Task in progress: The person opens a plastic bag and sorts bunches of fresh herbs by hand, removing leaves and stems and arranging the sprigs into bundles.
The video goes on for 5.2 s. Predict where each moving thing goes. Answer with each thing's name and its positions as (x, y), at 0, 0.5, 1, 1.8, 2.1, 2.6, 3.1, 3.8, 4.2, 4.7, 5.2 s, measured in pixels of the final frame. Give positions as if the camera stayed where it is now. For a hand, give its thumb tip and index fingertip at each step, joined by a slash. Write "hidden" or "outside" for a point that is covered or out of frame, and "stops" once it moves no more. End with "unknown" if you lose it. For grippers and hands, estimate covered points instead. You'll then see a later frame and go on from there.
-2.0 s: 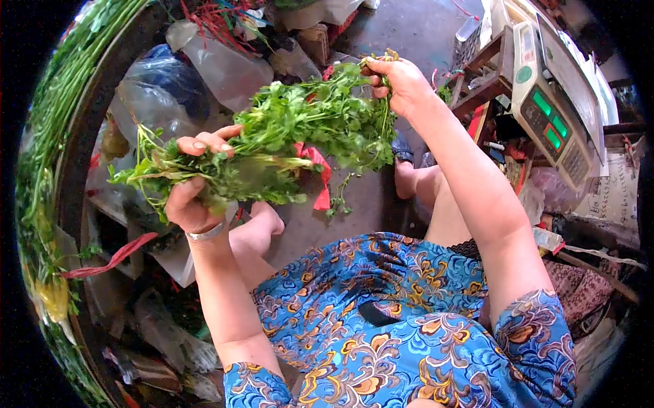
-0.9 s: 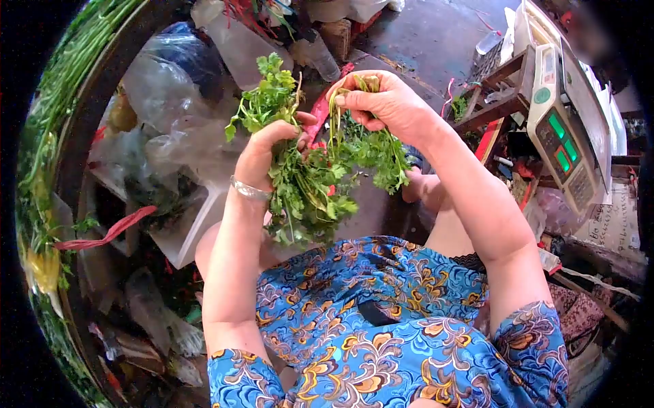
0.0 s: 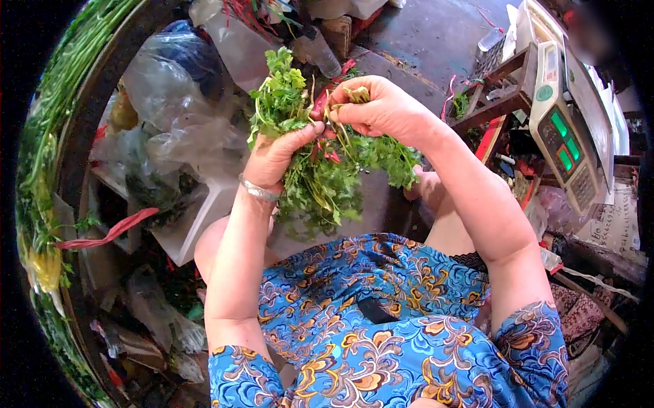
large tangled bunch of cilantro: (301, 153) (299, 152) (298, 149) (298, 151) (298, 152) (296, 151) (299, 146) (302, 144) (286, 137) (271, 145) (283, 142)
small bundle of cilantro sprigs: (376, 143) (361, 138) (385, 149) (379, 148) (384, 151) (380, 150) (380, 152) (402, 119) (387, 142) (434, 109) (386, 135)
left hand: (316, 126)/(318, 111) (313, 129)/(312, 115) (311, 123)/(306, 114) (314, 129)/(312, 120) (312, 129)/(309, 119) (313, 128)/(310, 118) (318, 130)/(314, 119) (320, 127)/(313, 120) (301, 113)/(298, 107) (273, 118)/(270, 111) (295, 122)/(293, 113)
right hand: (333, 117)/(328, 113) (341, 116)/(330, 103) (330, 137)/(334, 133) (336, 120)/(334, 122) (334, 127)/(335, 133) (326, 125)/(327, 127) (331, 128)/(333, 130) (337, 131)/(336, 125) (347, 99)/(349, 94) (369, 90)/(368, 85) (329, 120)/(325, 90)

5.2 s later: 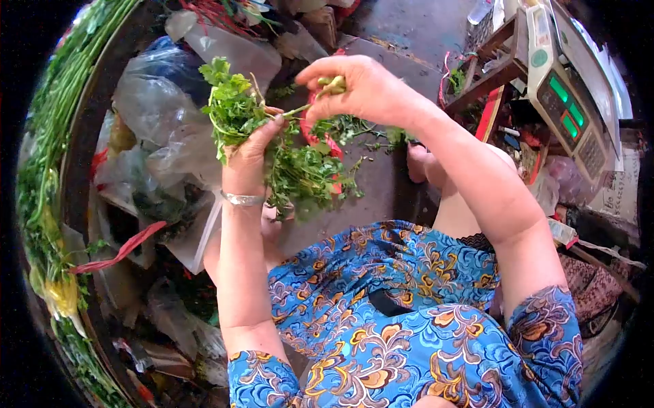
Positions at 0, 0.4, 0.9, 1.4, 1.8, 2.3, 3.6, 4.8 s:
large tangled bunch of cilantro: (270, 143) (291, 153) (290, 156) (276, 147) (285, 147) (281, 168) (289, 137) (285, 142)
small bundle of cilantro sprigs: (373, 120) (373, 119) (371, 107) (387, 140) (377, 139) (381, 116) (366, 134) (376, 94)
left hand: (279, 121)/(275, 112) (296, 126)/(293, 105) (281, 121)/(290, 106) (239, 113)/(248, 106) (252, 114)/(265, 107) (288, 138)/(294, 102) (294, 114)/(286, 101) (285, 120)/(287, 116)
right hand: (311, 113)/(303, 84) (315, 81)/(313, 82) (331, 79)/(329, 70) (320, 125)/(318, 121) (312, 107)/(309, 106) (332, 63)/(331, 66) (309, 100)/(307, 97) (339, 40)/(335, 26)

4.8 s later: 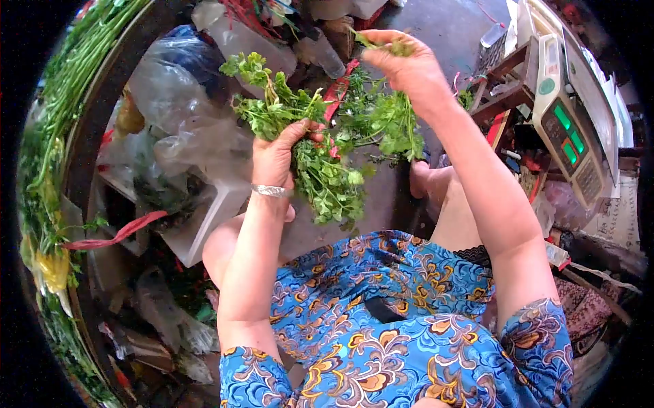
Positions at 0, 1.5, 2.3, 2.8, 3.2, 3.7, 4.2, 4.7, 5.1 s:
large tangled bunch of cilantro: (301, 143) (314, 150) (300, 146) (290, 163) (299, 150) (311, 151) (312, 153) (307, 156) (305, 154)
small bundle of cilantro sprigs: (393, 107) (389, 148) (393, 145) (420, 99) (391, 120) (376, 96) (396, 98) (394, 116) (382, 139)
left hand: (304, 122)/(305, 118) (312, 121)/(320, 114) (303, 121)/(310, 113) (280, 124)/(277, 125) (305, 121)/(300, 116) (322, 131)/(312, 115) (321, 129)/(312, 113) (318, 132)/(307, 118) (312, 126)/(305, 114)
right hand: (366, 52)/(363, 38) (328, 124)/(321, 110) (344, 96)/(343, 101) (405, 38)/(401, 43) (355, 79)/(352, 76) (369, 78)/(364, 59) (349, 113)/(340, 105) (362, 64)/(370, 60) (342, 90)/(339, 86)

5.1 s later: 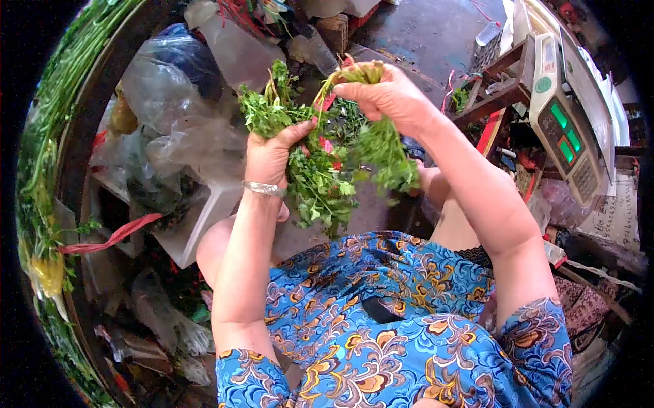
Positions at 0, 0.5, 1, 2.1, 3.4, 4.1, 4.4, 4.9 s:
large tangled bunch of cilantro: (301, 153) (296, 158) (280, 152) (257, 160) (232, 150) (236, 149) (295, 159) (280, 151)
small bundle of cilantro sprigs: (380, 138) (391, 104) (412, 100) (366, 203) (388, 154) (384, 90) (365, 93) (360, 143)
left hand: (308, 124)/(301, 113) (301, 133)/(294, 120) (268, 117)/(276, 114) (218, 115)/(236, 108) (213, 112)/(217, 123) (207, 116)/(211, 121) (285, 119)/(299, 118) (280, 118)/(276, 115)
right hand: (339, 88)/(336, 84) (388, 36)/(375, 35) (372, 55)/(365, 46) (299, 203)/(295, 178) (353, 142)/(345, 126) (359, 96)/(365, 86) (332, 146)/(318, 131) (343, 120)/(328, 103)

